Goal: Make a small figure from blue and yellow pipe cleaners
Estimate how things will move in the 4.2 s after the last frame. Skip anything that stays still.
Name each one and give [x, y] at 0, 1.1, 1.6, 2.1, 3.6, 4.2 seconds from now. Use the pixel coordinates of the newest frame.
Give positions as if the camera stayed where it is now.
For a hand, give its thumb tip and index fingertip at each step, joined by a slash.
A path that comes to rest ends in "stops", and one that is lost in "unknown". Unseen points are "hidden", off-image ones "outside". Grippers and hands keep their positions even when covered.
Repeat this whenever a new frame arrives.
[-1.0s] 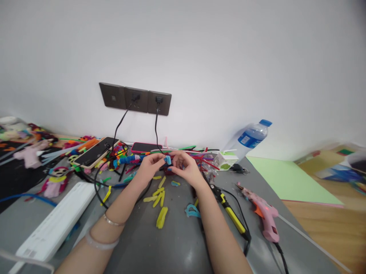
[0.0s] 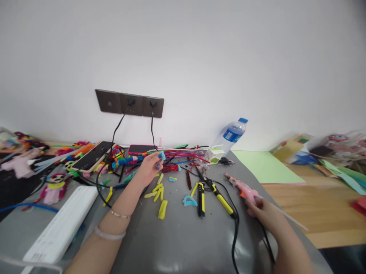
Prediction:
pink hot glue gun: [248, 194] [196, 152] [194, 159] [196, 162] stops
right hand: [244, 199]/[254, 210] [197, 158]/[190, 159] [196, 164]/[188, 171] [195, 168]/[188, 175] [193, 170]/[189, 180] [194, 171]/[190, 181]

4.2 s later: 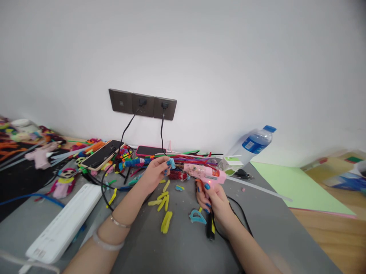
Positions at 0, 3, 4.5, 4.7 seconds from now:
pink hot glue gun: [206, 174] [267, 212] [272, 219] [272, 219]
left hand: [172, 161]/[170, 163] [169, 160]/[167, 158] [165, 158]/[165, 157] [166, 157]/[165, 157]
right hand: [205, 183]/[200, 194] [264, 212]/[265, 216] [164, 182]/[162, 182] [164, 181]/[162, 180]

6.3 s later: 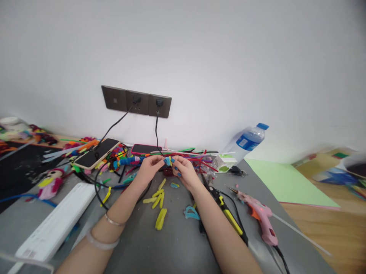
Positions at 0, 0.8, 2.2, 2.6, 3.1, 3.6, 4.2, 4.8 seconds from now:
right hand: [171, 160]/[172, 163] [172, 159]/[171, 156] [168, 168]/[166, 156] [168, 168]/[166, 156] [169, 167]/[168, 158] stops

